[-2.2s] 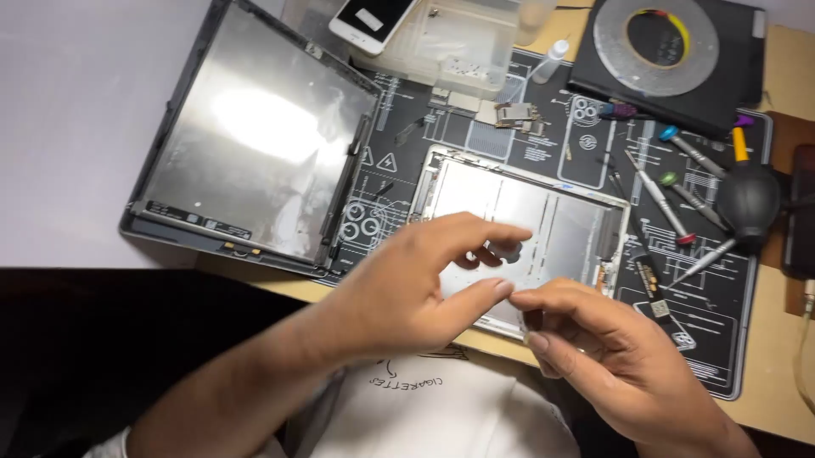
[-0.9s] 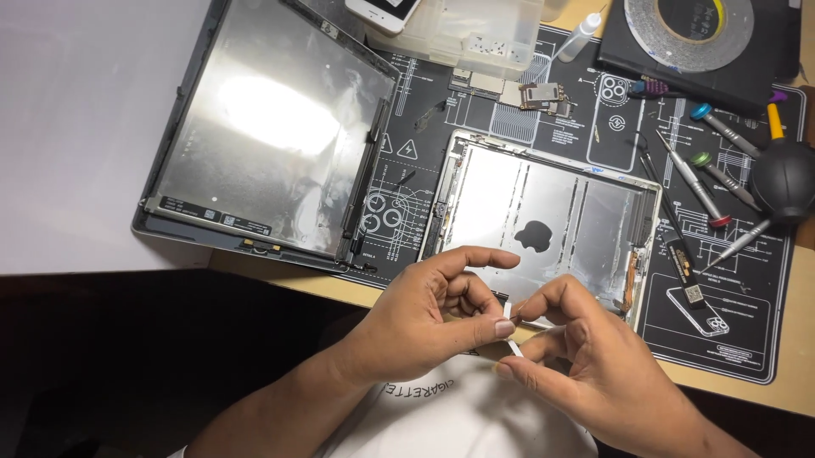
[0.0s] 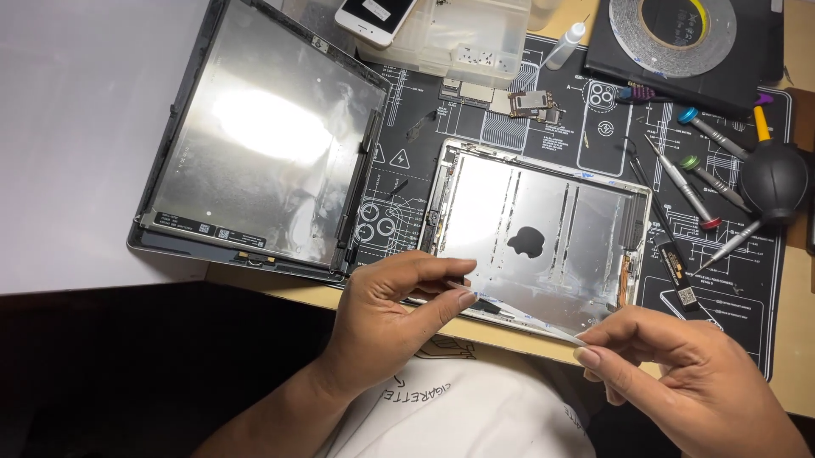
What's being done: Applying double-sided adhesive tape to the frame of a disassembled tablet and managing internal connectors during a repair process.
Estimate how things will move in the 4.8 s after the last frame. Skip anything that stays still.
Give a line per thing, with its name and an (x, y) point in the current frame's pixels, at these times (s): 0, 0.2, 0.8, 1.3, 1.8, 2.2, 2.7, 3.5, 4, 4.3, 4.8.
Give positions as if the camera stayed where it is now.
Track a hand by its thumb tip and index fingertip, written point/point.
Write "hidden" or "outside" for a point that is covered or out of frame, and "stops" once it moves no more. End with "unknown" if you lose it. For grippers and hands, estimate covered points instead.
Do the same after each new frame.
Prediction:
long thin white adhesive strip: (526, 317) (530, 319) (503, 322) (499, 322) (480, 317) (477, 316) (476, 316) (477, 315) (477, 316) (478, 316) (469, 315)
left hand: (471, 296)/(472, 266) (470, 296)/(471, 291) (439, 304)/(439, 308) (434, 305)/(434, 311) (414, 295)/(413, 299) (415, 300)/(409, 296) (415, 300)/(407, 303) (415, 297)/(411, 299) (413, 299)/(408, 303) (416, 296)/(397, 302) (380, 291)/(407, 284)
right hand: (589, 354)/(581, 369) (601, 353)/(587, 356) (576, 342)/(572, 332) (570, 341)/(572, 355) (554, 330)/(554, 344) (545, 328)/(550, 352) (542, 329)/(555, 353) (547, 326)/(554, 344) (549, 327)/(559, 345) (552, 332)/(566, 344) (521, 349)/(501, 318)

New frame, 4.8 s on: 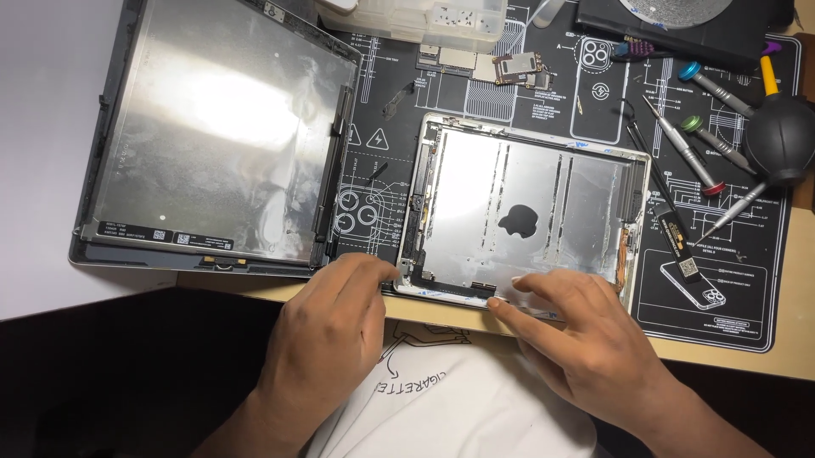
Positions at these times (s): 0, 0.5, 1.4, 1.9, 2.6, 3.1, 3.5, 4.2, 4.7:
grey tape roll with yellow core: (674, 9) (674, 9) (674, 9) (674, 9) (674, 9) (674, 9) (674, 9) outside (703, 89)
long thin white adhesive strip: (463, 300) (465, 304) (492, 305) stops
left hand: (365, 285)/(394, 276) (400, 302)/(418, 291) (416, 302)/(432, 294) (476, 324)/(488, 303) (395, 291)/(410, 292) (457, 308)/(458, 300) (469, 294)/(439, 305) (591, 187)/(584, 144) (596, 186)/(648, 126)
right hand: (519, 334)/(496, 305) (448, 315)/(425, 294) (559, 332)/(556, 317) (520, 331)/(517, 311) (591, 323)/(585, 306) (709, 226)/(710, 216) (716, 56)/(719, 24) (662, 60)/(684, 5) (693, 208)/(698, 167)

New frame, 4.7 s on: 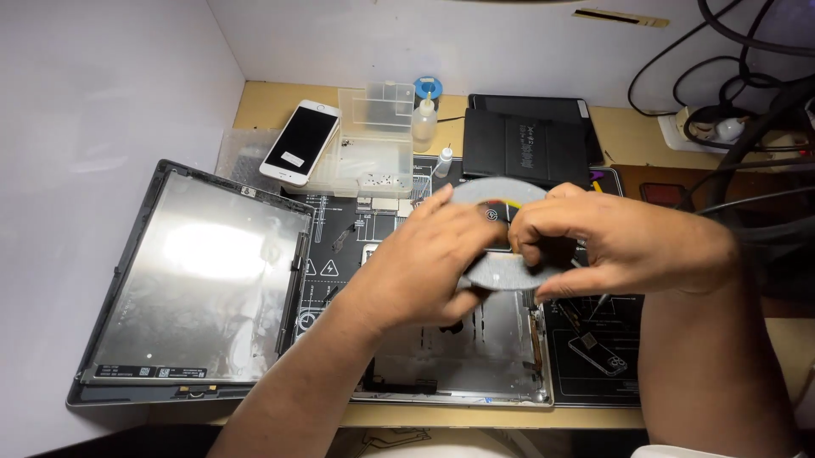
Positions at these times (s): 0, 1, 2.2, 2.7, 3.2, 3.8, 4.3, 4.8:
grey tape roll with yellow core: (499, 232) (435, 172) (404, 174) (398, 175) (413, 181) (430, 182) (545, 155) (524, 139)
left hand: (479, 288)/(500, 246) (476, 230)/(460, 224) (453, 225)/(429, 171) (445, 221)/(421, 168) (446, 219)/(444, 224) (439, 216)/(464, 189) (552, 211)/(568, 163) (514, 170)/(541, 144)
right hand: (533, 298)/(532, 270) (478, 197)/(475, 182) (461, 203)/(452, 184) (462, 197)/(463, 199) (474, 196)/(464, 209) (551, 164)/(556, 160) (613, 114)/(608, 110) (588, 122)/(589, 114)

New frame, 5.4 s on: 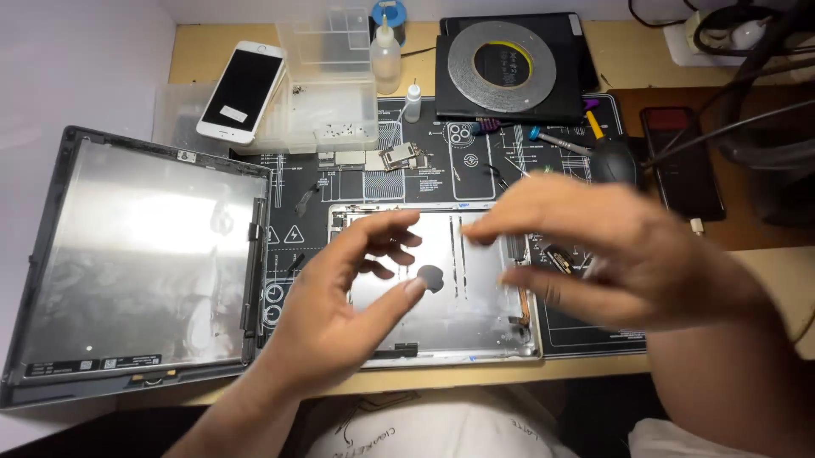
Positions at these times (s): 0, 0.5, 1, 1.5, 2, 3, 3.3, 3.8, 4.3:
short thin white adhesive strip: (468, 130) (401, 231) (349, 253) (336, 259) (313, 253) (329, 239) (349, 194) (321, 249) (325, 250)
left hand: (421, 284)/(414, 216) (396, 261)/(379, 183) (341, 280)/(333, 245) (322, 276)/(294, 236) (303, 281)/(263, 238) (293, 289)/(298, 258) (296, 284)/(297, 250) (302, 288)/(305, 255) (304, 288)/(306, 252)
right hand: (510, 282)/(470, 240) (461, 265)/(412, 206) (395, 236)/(359, 212) (344, 247)/(339, 226) (308, 229)/(322, 232) (327, 210)/(341, 224) (350, 165)/(373, 181) (320, 227)/(353, 229) (322, 224)/(354, 227)

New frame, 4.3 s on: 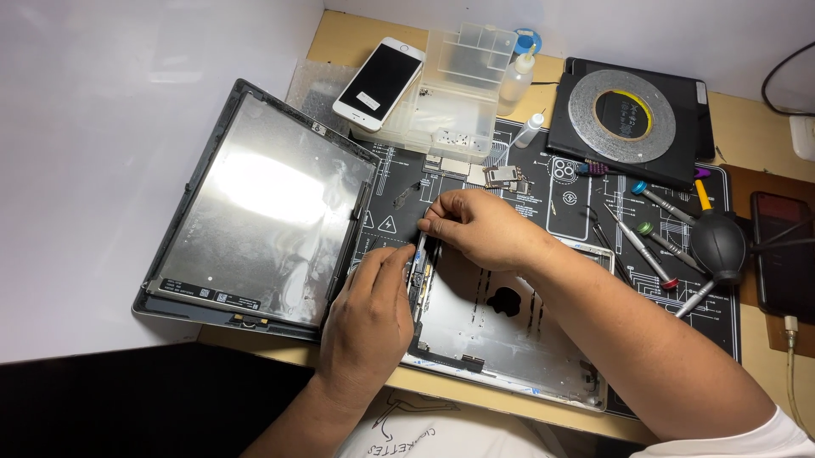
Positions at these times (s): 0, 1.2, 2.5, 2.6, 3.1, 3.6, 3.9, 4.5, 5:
left hand: (396, 278)/(409, 245) (400, 282)/(411, 250) (401, 288)/(421, 265) (401, 287)/(420, 265) (404, 285)/(421, 264) (405, 285)/(421, 264) (403, 286)/(420, 265) (403, 288)/(420, 266) (397, 297)/(419, 271)
right hand: (419, 223)/(449, 234) (418, 230)/(448, 241) (424, 234)/(435, 235) (425, 233)/(436, 236) (423, 233)/(435, 234) (424, 229)/(429, 235) (424, 229)/(429, 235) (436, 211)/(438, 215) (438, 268)/(417, 252)

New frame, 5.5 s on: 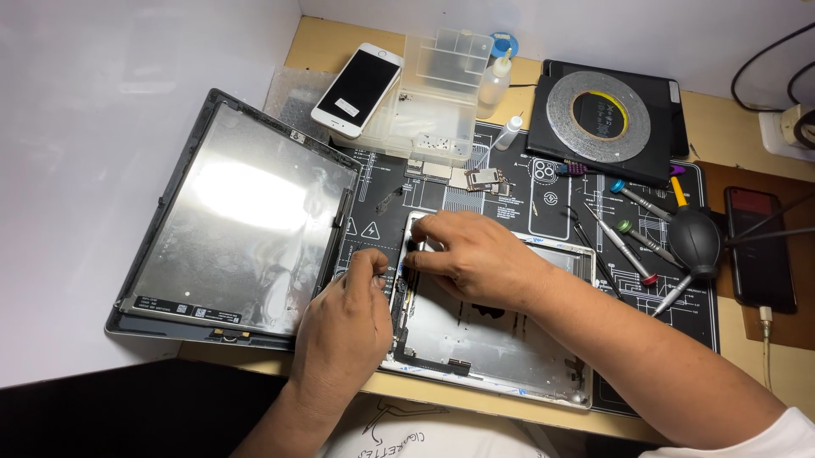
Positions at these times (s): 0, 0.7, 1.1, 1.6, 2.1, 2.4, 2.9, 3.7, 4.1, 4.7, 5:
grey tape roll with yellow core: (599, 116) (599, 116) (599, 116) (599, 116) (600, 112) (606, 117) (574, 189) (606, 113) (538, 127) (515, 108) (516, 103)
left hand: (373, 287)/(380, 268) (378, 286)/(389, 255) (378, 287)/(389, 254) (379, 286)/(391, 251) (389, 266)/(397, 224) (409, 246)/(427, 201) (525, 235)/(584, 178) (552, 199)/(553, 181) (547, 214)/(538, 176) (534, 196)/(527, 138) (529, 199)/(522, 128)
right hand: (423, 262)/(409, 259) (417, 269)/(401, 265) (423, 258)/(404, 245) (429, 232)/(414, 219) (625, 163)/(593, 122) (597, 167)/(590, 131) (594, 254)/(587, 218) (645, 112)/(638, 94) (574, 163)/(572, 103) (581, 121)/(575, 117) (582, 118)/(582, 127)

